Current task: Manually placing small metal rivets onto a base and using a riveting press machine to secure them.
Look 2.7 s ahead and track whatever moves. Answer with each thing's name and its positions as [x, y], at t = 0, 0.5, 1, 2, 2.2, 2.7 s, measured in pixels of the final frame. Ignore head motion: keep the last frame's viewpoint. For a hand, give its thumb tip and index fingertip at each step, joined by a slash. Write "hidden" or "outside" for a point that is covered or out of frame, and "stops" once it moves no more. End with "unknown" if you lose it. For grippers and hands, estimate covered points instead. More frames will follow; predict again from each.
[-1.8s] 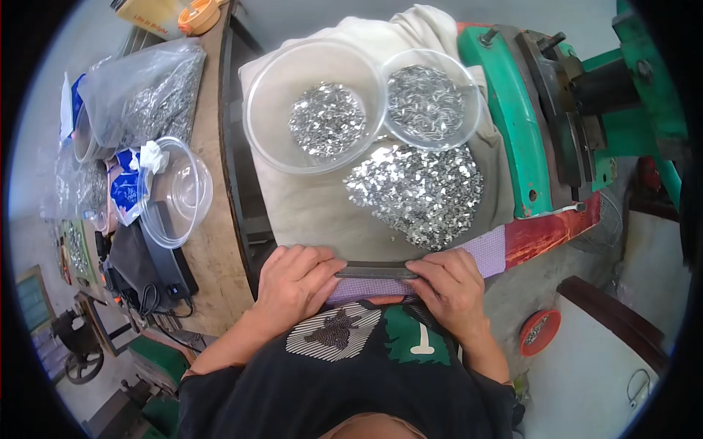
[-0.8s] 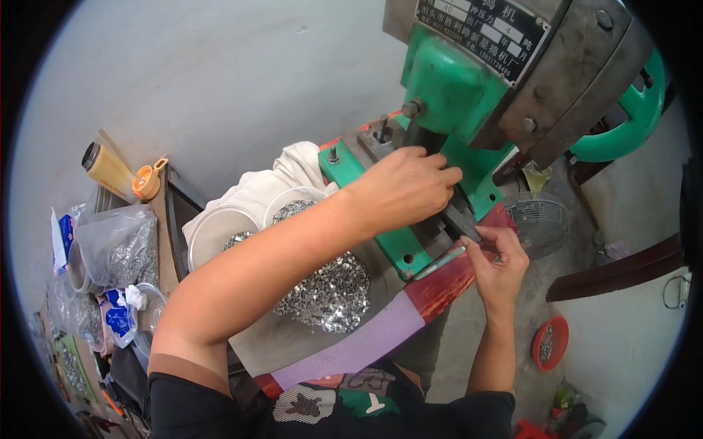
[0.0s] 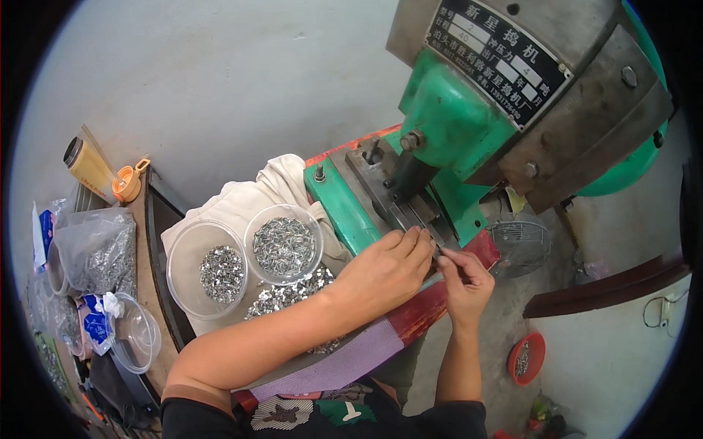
dark steel sliding die block: [403, 223] [405, 224] [407, 224] [411, 235] stops
green press flywheel: [615, 140] [615, 140] [615, 140] [615, 140] [633, 159] [633, 158]
left hand: [407, 272]/[424, 241] [410, 275]/[426, 242] [410, 276]/[427, 243] [407, 269]/[391, 211] [413, 268]/[386, 209] [421, 267]/[387, 209]
right hand: [440, 260]/[445, 246] [437, 207]/[434, 201] [436, 207]/[430, 203] [614, 214]/[617, 204] [636, 182]/[632, 168] [636, 170]/[634, 159]

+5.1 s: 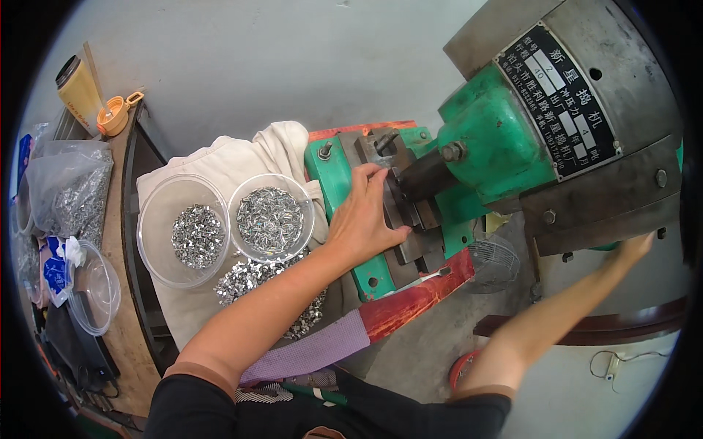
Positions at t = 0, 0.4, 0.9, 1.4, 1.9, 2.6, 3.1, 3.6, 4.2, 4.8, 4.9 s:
perforated steel jig bar: [400, 201] [394, 205] [396, 205] [395, 208] [401, 227] [402, 235] [406, 234] [407, 232] [411, 235] [422, 234] [423, 233]
flat dark steel cover bar: [402, 199] [395, 202] [397, 202] [395, 205] [402, 225] [403, 233] [407, 232] [408, 230] [411, 233] [421, 232] [422, 231]
dark steel sliding die block: [394, 204] [382, 209] [383, 208] [385, 210] [389, 230] [390, 240] [394, 240] [392, 241] [400, 240] [395, 241] [392, 243]
left hand: [403, 231]/[381, 172] [396, 237]/[374, 174] [398, 237]/[375, 177] [399, 236]/[377, 173] [394, 256]/[376, 197] [395, 266]/[375, 206] [398, 268]/[382, 200] [398, 267]/[383, 196] [403, 269]/[386, 200] [400, 266]/[395, 200] [396, 269]/[387, 207]
right hand: [638, 216]/[640, 210] [647, 223]/[645, 215] [648, 202]/[646, 195] [648, 200]/[647, 193] [656, 208]/[656, 200] [647, 222]/[642, 210] [513, 230]/[522, 226] [441, 217]/[439, 224] [437, 217]/[426, 212] [417, 265]/[434, 264] [422, 264]/[434, 265]

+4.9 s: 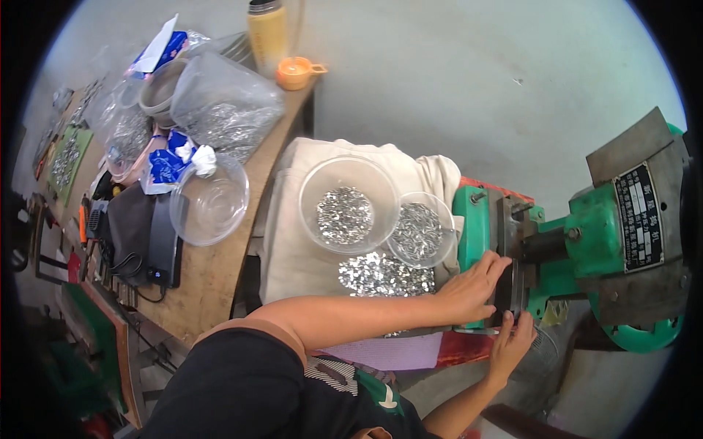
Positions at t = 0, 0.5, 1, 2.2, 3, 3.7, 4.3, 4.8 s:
perforated steel jig bar: [516, 290] [508, 339] [456, 295] [342, 349] [344, 340] stops
flat dark steel cover bar: [518, 288] [509, 338] [456, 292] [430, 340] [436, 342] stops
left hand: [488, 311]/[505, 258] [485, 344]/[489, 326] [440, 278]/[438, 274] [332, 347]/[332, 344] [327, 342]/[321, 328] [333, 309]/[329, 302] [412, 273]/[415, 264] [318, 324]/[340, 310]
right hand: [506, 315]/[513, 319] [501, 369]/[495, 365] [464, 315]/[466, 302] [443, 344]/[455, 339] [360, 324]/[363, 317] [365, 341]/[370, 334] [370, 343]/[376, 338] [357, 340]/[363, 336]

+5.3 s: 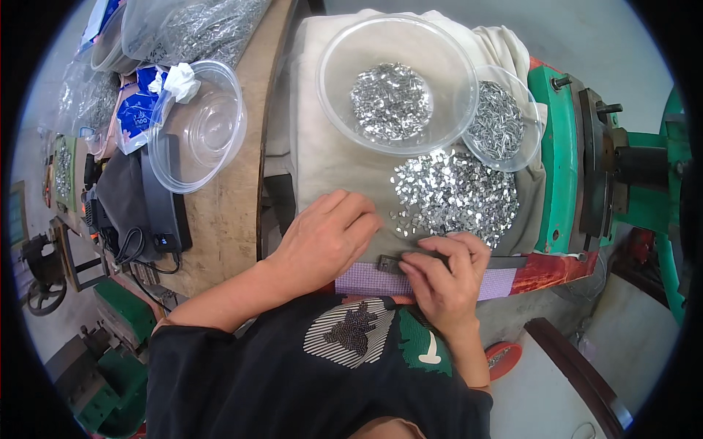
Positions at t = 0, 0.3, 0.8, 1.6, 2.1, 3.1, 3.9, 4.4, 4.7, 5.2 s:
left hand: [362, 237]/[376, 223] [380, 228]/[391, 213] [369, 233]/[374, 220] [371, 222]/[380, 212] [379, 230]/[379, 222] [384, 276]/[388, 259] [379, 279]/[382, 261] [384, 276]/[383, 263] [382, 256]/[384, 242] [390, 226]/[392, 218]
right hand: [405, 269]/[408, 261] [410, 245]/[409, 234] [414, 244]/[413, 234] [407, 271]/[411, 263] [412, 248]/[414, 238] [417, 267]/[421, 262] [409, 246]/[414, 241] [414, 251]/[420, 241] [416, 239]/[423, 235] [415, 279]/[421, 273]

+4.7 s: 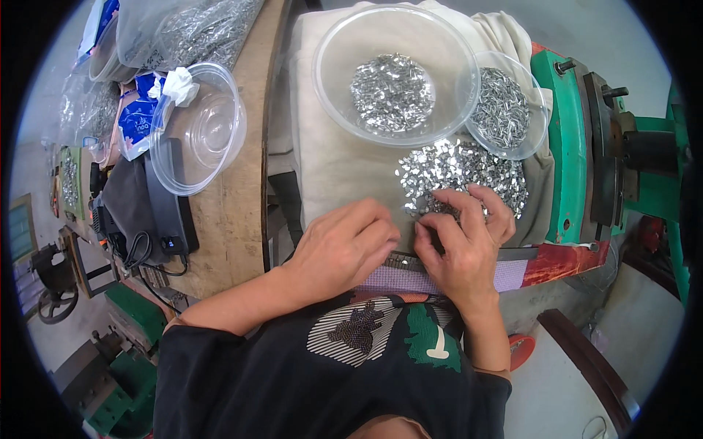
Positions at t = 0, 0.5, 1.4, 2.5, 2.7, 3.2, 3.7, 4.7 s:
left hand: [388, 249]/[390, 235] [396, 219]/[398, 210] [380, 225]/[381, 216] [393, 273]/[399, 255] [392, 262]/[398, 244] [403, 221]/[406, 211] [390, 227]/[394, 219] [386, 243]/[387, 235]
right hand: [423, 231]/[429, 227] [424, 272]/[429, 265] [424, 258]/[428, 251] [417, 272]/[422, 263] [430, 252]/[435, 245] [433, 253]/[438, 247] [431, 238]/[433, 226] [434, 276]/[440, 267]

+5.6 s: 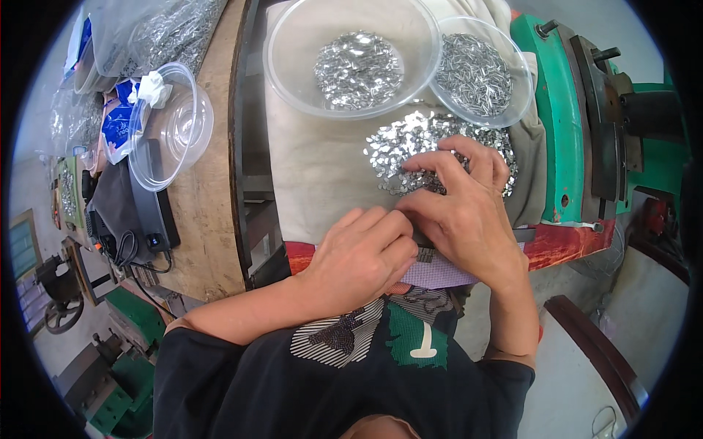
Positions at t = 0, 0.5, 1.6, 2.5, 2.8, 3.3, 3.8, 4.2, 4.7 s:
perforated steel jig bar: [423, 255] [423, 255] [423, 255] [423, 255] [423, 255] [379, 250] [358, 249] [358, 250] [344, 248]
left hand: [405, 264]/[404, 254] [398, 264]/[395, 252] [385, 264]/[387, 249] [395, 266]/[396, 253] [397, 265]/[400, 253] [356, 263]/[357, 240] [344, 263]/[349, 243] [348, 265]/[361, 252] [335, 260]/[339, 241]
right hand: [422, 215]/[415, 207] [433, 252]/[438, 246] [422, 224]/[415, 217] [418, 265]/[421, 256] [422, 267]/[424, 259] [420, 271]/[416, 263] [402, 263]/[397, 252] [402, 265]/[398, 255] [387, 263]/[383, 253]

